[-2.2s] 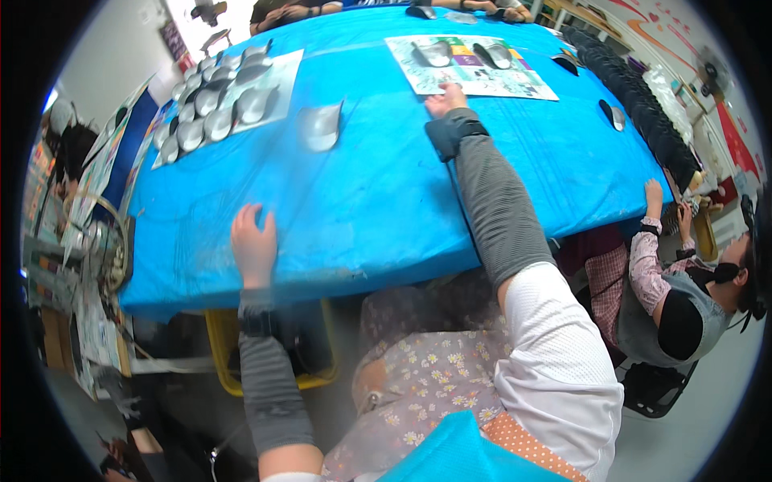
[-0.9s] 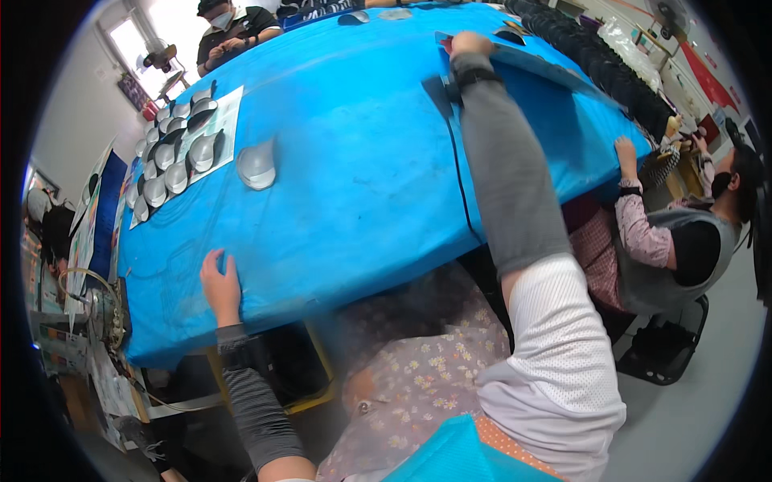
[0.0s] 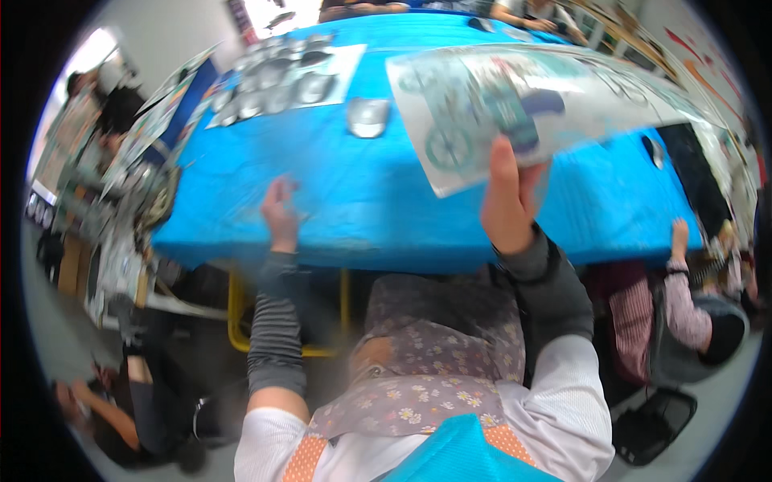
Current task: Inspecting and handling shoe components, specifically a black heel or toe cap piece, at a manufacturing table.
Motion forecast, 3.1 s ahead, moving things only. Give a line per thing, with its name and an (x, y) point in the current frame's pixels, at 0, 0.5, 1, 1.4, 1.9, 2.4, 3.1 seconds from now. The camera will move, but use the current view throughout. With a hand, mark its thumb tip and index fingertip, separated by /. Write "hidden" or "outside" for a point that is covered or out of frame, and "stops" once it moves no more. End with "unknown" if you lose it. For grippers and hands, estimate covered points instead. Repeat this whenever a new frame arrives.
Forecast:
printed board with train pictures: (531, 102) (363, 76) (364, 100) (333, 169) (106, 121) hidden hidden
left hand: (286, 178)/(292, 173) (311, 227)/(296, 204) (271, 263)/(276, 247) (265, 285)/(270, 268) (83, 176)/(91, 175) (190, 99)/(201, 95) (393, 450)/(422, 437)
right hand: (494, 148)/(504, 114) (426, 225)/(422, 197) (505, 212)/(508, 174) (518, 200)/(505, 182) (499, 199)/(489, 197) (503, 207)/(494, 205) (501, 211)/(491, 208)

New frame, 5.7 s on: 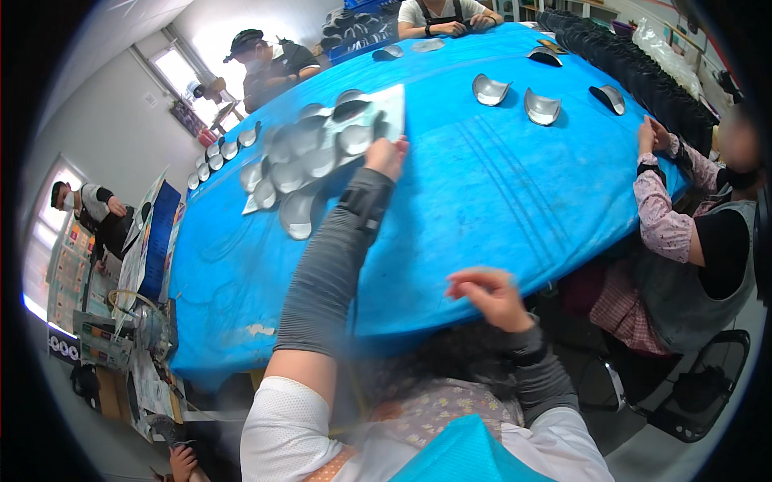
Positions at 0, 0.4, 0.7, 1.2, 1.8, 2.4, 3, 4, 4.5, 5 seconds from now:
pale printed board: (328, 147) (360, 136) (369, 138) stops
metal toe cap: (358, 137) (407, 139) stops
metal toe cap: (320, 160) (361, 156) stops
metal toe cap: (288, 176) (322, 163) stops
metal toe cap: (265, 193) (291, 174) stops
metal toe cap: (351, 105) (388, 94) stops
metal toe cap: (306, 134) (339, 124) stops
left hand: (392, 143)/(397, 135) (436, 160)/(434, 155) (438, 205)/(444, 213) (377, 469)/(372, 465) outside outside outside outside outside (364, 405)/(364, 399)

